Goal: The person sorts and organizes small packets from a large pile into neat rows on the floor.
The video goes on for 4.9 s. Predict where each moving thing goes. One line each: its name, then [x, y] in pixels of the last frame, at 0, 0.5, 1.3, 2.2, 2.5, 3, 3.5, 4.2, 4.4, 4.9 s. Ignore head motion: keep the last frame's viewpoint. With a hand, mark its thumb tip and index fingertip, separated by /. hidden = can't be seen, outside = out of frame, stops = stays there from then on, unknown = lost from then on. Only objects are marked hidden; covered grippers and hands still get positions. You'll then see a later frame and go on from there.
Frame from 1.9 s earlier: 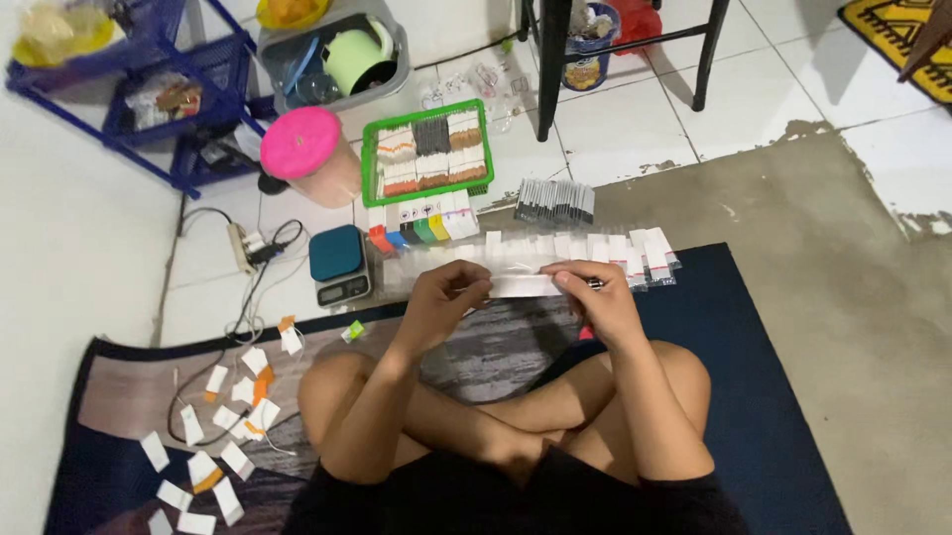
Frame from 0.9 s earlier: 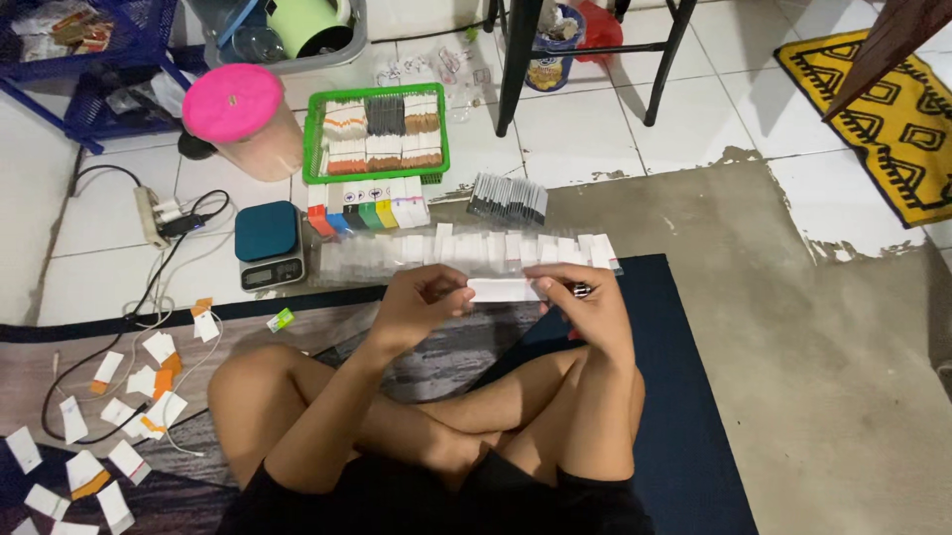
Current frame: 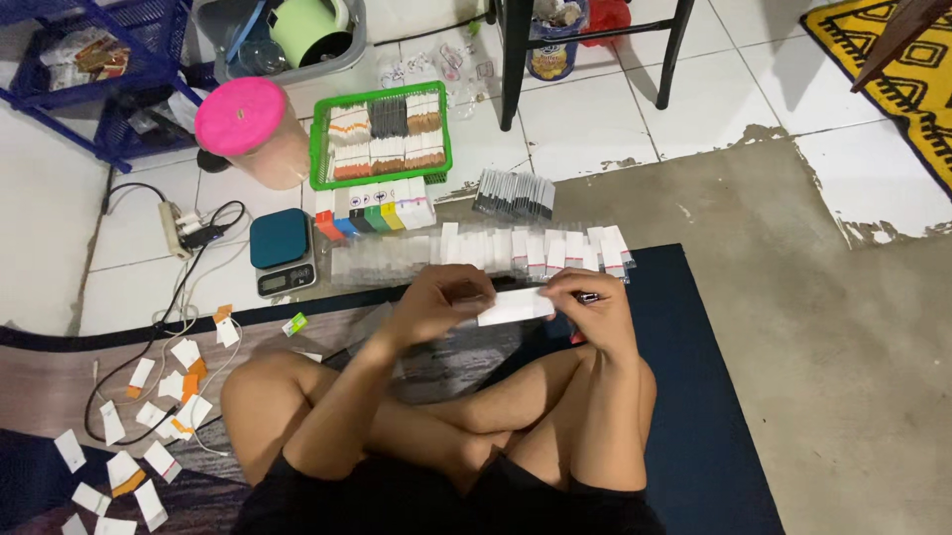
white card packet in clear plastic: [515, 305] [502, 289] [485, 243] [507, 241] [508, 242] [487, 239] [491, 299] [475, 366] [474, 365] [476, 335]
small red and metal stapler: [588, 299] [565, 295] [540, 290] [546, 287] [546, 287] [587, 283] [612, 348] [542, 335] [543, 336] [540, 320]
left hand: [491, 299]/[496, 294] [482, 287]/[490, 283] [515, 258]/[514, 270] [481, 223]/[480, 218] [480, 222]/[479, 216] [465, 218]/[463, 217] [486, 280]/[482, 276] [477, 325]/[481, 322] [469, 326]/[474, 339] [490, 319]/[483, 315]
right hand: [540, 292]/[538, 294] [518, 293]/[524, 288] [510, 265]/[504, 266] [520, 264]/[519, 261] [518, 265]/[517, 259] [556, 261]/[558, 243] [590, 331]/[580, 323] [488, 322]/[489, 331] [492, 333]/[490, 331] [493, 308]/[505, 301]

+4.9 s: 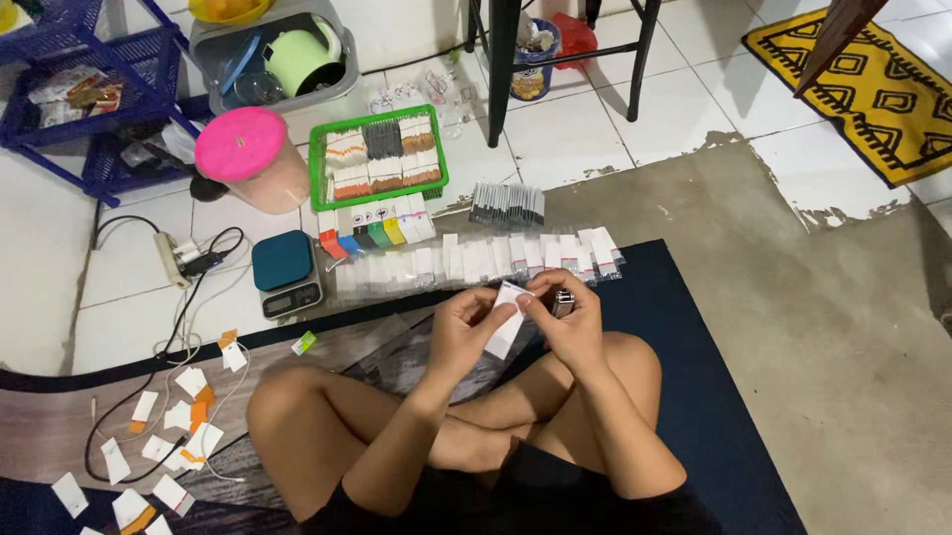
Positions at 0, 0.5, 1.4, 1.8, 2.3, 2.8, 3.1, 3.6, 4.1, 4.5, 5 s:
white card packet in clear plastic: [506, 321] [501, 319] [508, 316] [514, 319] [523, 344] [491, 340] [507, 332] [590, 264] [556, 201] stops
small red and metal stapler: [564, 302] [559, 305] [560, 312] [561, 310] [563, 311] [524, 341] [527, 333] [610, 261] [581, 214] [622, 250] [625, 263]
left hand: [517, 305]/[509, 303] [515, 307]/[508, 302] [523, 310]/[522, 306] [530, 314]/[528, 310] [528, 328]/[543, 339] [494, 331]/[488, 331] [486, 332]/[481, 332] [484, 329]/[463, 314] [487, 336]/[464, 309] [488, 333]/[465, 307] [491, 341]/[468, 314]
right hand: [520, 295]/[530, 287] [516, 296]/[522, 287] [600, 280]/[576, 302] [594, 274]/[578, 290] [597, 275]/[578, 281] [496, 338]/[501, 330] [505, 328]/[509, 323] [595, 260]/[603, 255] [572, 210]/[577, 207] [603, 253]/[626, 251] [612, 261]/[624, 264]

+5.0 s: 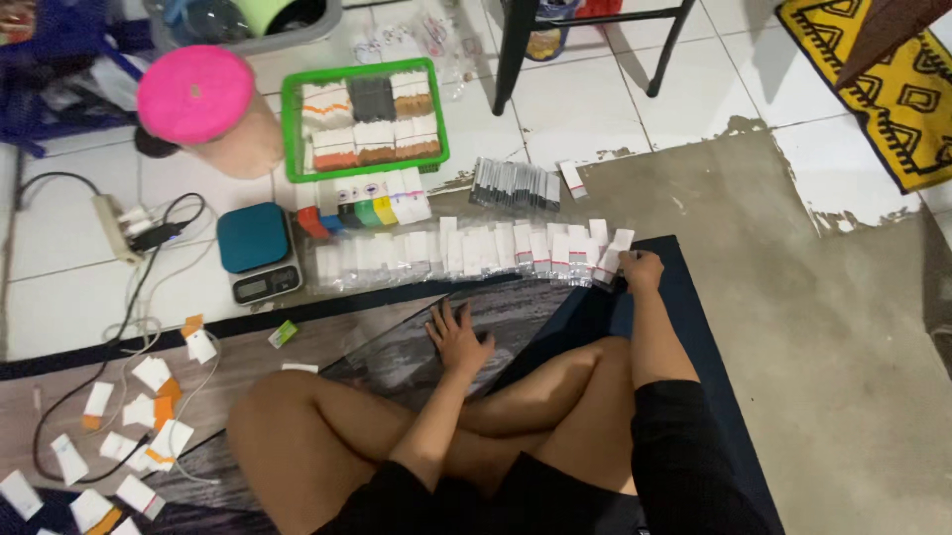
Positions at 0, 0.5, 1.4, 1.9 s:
small red and metal stapler: [634, 256] [628, 264] [627, 357] [691, 424]
white card packet in clear plastic: [614, 254] [605, 258] [595, 316] [710, 337]
white card packet with red stripe: hidden hidden [574, 374] [526, 320]
left hand: [491, 337]/[467, 307] [428, 334]/[390, 327] [578, 372]/[570, 360] [523, 333]/[515, 316]
right hand: [620, 253]/[631, 255] [617, 258]/[622, 260] [587, 352]/[601, 341] [707, 362]/[702, 359]

